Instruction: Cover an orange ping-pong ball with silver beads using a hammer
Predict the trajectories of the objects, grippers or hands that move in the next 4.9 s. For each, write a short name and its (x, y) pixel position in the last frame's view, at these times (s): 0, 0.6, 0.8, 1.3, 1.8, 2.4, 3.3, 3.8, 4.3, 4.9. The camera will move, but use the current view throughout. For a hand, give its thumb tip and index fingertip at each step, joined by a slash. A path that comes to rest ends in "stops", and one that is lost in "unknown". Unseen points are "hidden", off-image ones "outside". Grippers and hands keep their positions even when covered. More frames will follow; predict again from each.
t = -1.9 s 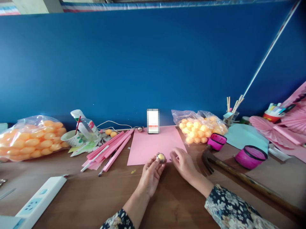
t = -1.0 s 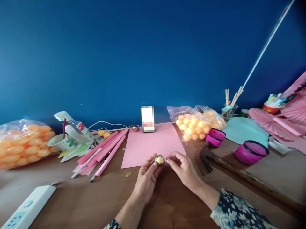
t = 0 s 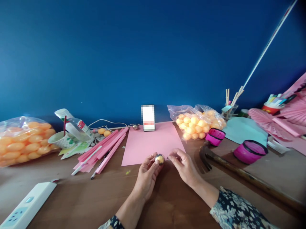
right hand: (170, 156)/(169, 158) (166, 160)/(166, 162) (166, 161)/(166, 162) (165, 161)/(166, 163) (165, 160)/(166, 163) (166, 160)/(166, 163) stops

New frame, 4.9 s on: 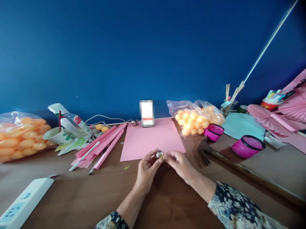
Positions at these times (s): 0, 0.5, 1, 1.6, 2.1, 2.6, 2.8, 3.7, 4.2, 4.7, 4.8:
left hand: (161, 159)/(158, 149) (162, 159)/(159, 151) (162, 159)/(159, 151) (163, 160)/(160, 152) (157, 156)/(157, 151) (152, 152)/(154, 148) (148, 151)/(152, 147) (149, 152)/(154, 147) (151, 154)/(154, 148) stops
right hand: (163, 156)/(164, 161) (164, 157)/(165, 162) (164, 158)/(164, 160) (163, 157)/(166, 160) (164, 158)/(163, 153) (170, 149)/(167, 146) (173, 148)/(171, 149) (168, 151)/(167, 153) (168, 152)/(168, 155) stops

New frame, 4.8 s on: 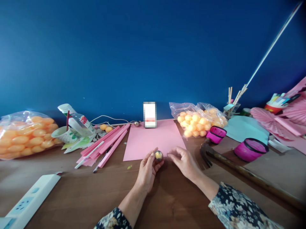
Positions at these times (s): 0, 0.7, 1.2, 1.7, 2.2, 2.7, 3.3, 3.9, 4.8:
left hand: (154, 154)/(157, 148) (155, 154)/(157, 148) (156, 154)/(157, 148) (159, 156)/(158, 148) (158, 155)/(158, 148) (159, 156)/(158, 148) stops
right hand: (169, 155)/(168, 155) (172, 151)/(170, 154) (171, 153)/(169, 155) (171, 154)/(169, 155) (170, 154)/(168, 156) (170, 154)/(168, 155) (173, 149)/(173, 150) (170, 152)/(170, 153) (173, 148)/(174, 151)

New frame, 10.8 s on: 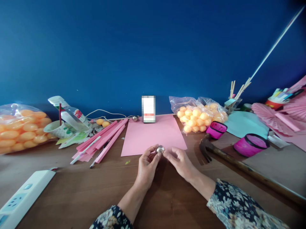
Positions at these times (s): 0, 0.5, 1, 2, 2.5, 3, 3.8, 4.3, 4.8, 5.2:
orange ping-pong ball studded with silver beads: (160, 149) (161, 150) (160, 150) (160, 150) (159, 150) (160, 151) (158, 152) (156, 152) (153, 153) (151, 159)
claw hammer with wooden handle: (232, 160) (232, 160) (232, 160) (232, 160) (232, 160) (232, 160) (232, 160) (229, 159) (213, 166) (192, 176)
left hand: (160, 154)/(158, 145) (160, 153)/(158, 145) (160, 153)/(158, 145) (161, 154)/(158, 144) (161, 155)/(159, 145) (163, 156)/(160, 146) (156, 151)/(156, 146) (153, 149)/(154, 146) (146, 147)/(156, 149) (140, 149)/(155, 156)
right hand: (165, 152)/(164, 156) (165, 152)/(164, 156) (165, 152)/(164, 156) (165, 152)/(163, 156) (164, 153)/(164, 156) (164, 153)/(166, 155) (188, 155)/(187, 153) (233, 165)/(228, 157) unknown

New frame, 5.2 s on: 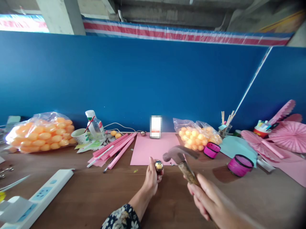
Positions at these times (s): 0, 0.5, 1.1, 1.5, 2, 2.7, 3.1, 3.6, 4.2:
claw hammer with wooden handle: (191, 177) (185, 175) (185, 177) (182, 180) (179, 182) stops
right hand: (192, 183)/(192, 192) (185, 178)/(183, 186) (184, 181)/(184, 190) (181, 187)/(182, 194) (181, 190)/(179, 191) (182, 189)/(180, 187) (180, 189)/(177, 189) unknown

